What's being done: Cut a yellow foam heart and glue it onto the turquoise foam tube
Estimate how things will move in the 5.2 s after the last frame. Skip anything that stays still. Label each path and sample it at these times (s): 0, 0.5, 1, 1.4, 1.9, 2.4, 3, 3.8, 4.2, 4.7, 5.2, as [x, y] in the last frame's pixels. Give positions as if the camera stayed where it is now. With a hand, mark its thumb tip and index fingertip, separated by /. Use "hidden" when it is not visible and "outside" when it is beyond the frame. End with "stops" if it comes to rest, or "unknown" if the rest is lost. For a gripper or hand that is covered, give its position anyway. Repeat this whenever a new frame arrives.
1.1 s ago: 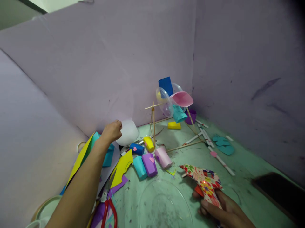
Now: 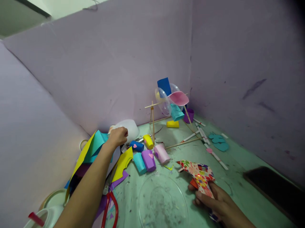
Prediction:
floral hot glue gun: [199, 174] [199, 174] [209, 175] [204, 181] [210, 178] [207, 194] [219, 186] [199, 217] [197, 215] [198, 215] [200, 213]
clear round plastic lid: [163, 201] [163, 201] [161, 202] [174, 217] [161, 202] [168, 208] [140, 193] [163, 199] [165, 199] [167, 200] [169, 200]
pale lavender foam sheet: [114, 158] [113, 156] [112, 164] stops
left hand: [128, 136]/[127, 132] [118, 126]/[115, 124] [137, 213]/[137, 207] [149, 226]/[149, 220] [152, 220]/[143, 216] [153, 223]/[149, 221] [133, 224]/[126, 223] outside/[150, 224] outside outside outside
right hand: [195, 188]/[192, 185] [194, 188]/[191, 184] [206, 193]/[199, 178] [200, 201]/[192, 183] [204, 200]/[197, 184] [207, 216]/[202, 211] [214, 213]/[205, 200] outside/[189, 209] outside/[187, 209] outside/[188, 207] outside/[192, 213]

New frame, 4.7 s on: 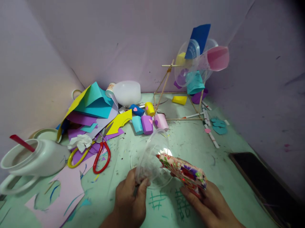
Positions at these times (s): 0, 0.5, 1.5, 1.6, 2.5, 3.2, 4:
floral hot glue gun: [183, 170] [185, 170] [185, 173] [186, 173] [188, 168] [186, 177] [186, 182]
clear round plastic lid: [152, 158] [154, 158] [155, 160] [155, 160] [156, 161] [155, 162] [156, 164]
left hand: [143, 179]/[147, 174] [143, 179]/[147, 174] [143, 179]/[147, 179] [143, 179]/[147, 180] [144, 180]/[147, 181] [144, 180]/[147, 175] [144, 182]/[146, 178]
right hand: [183, 190]/[177, 164] [185, 191]/[177, 168] [185, 185]/[171, 165] [185, 186]/[174, 164] [190, 185]/[178, 170] [188, 192]/[171, 169] [191, 191]/[174, 172]

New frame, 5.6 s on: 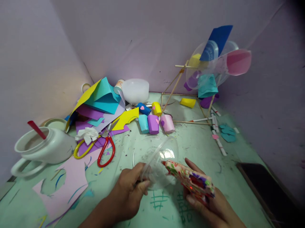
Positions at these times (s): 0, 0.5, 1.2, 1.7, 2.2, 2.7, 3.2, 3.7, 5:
floral hot glue gun: [191, 179] [185, 188] [236, 165] [225, 164] [195, 177] [186, 178] [186, 179] [183, 175] [193, 179]
clear round plastic lid: [159, 164] [159, 163] [164, 177] [168, 184] [149, 152] [154, 156] [154, 157] [169, 173] [148, 152]
left hand: [146, 182]/[149, 183] [146, 180]/[149, 178] [131, 175]/[146, 168] [144, 171]/[144, 162] [144, 164]/[138, 162] [146, 170]/[144, 168] [143, 177]/[145, 173] [140, 191]/[154, 185] [141, 162]/[135, 160]
right hand: [188, 193]/[184, 162] [188, 197]/[181, 164] [219, 181]/[207, 166] [196, 172]/[195, 156] [185, 192]/[177, 178] [177, 193]/[171, 168] [177, 193]/[168, 169] [194, 194]/[193, 206] [183, 195]/[172, 178]

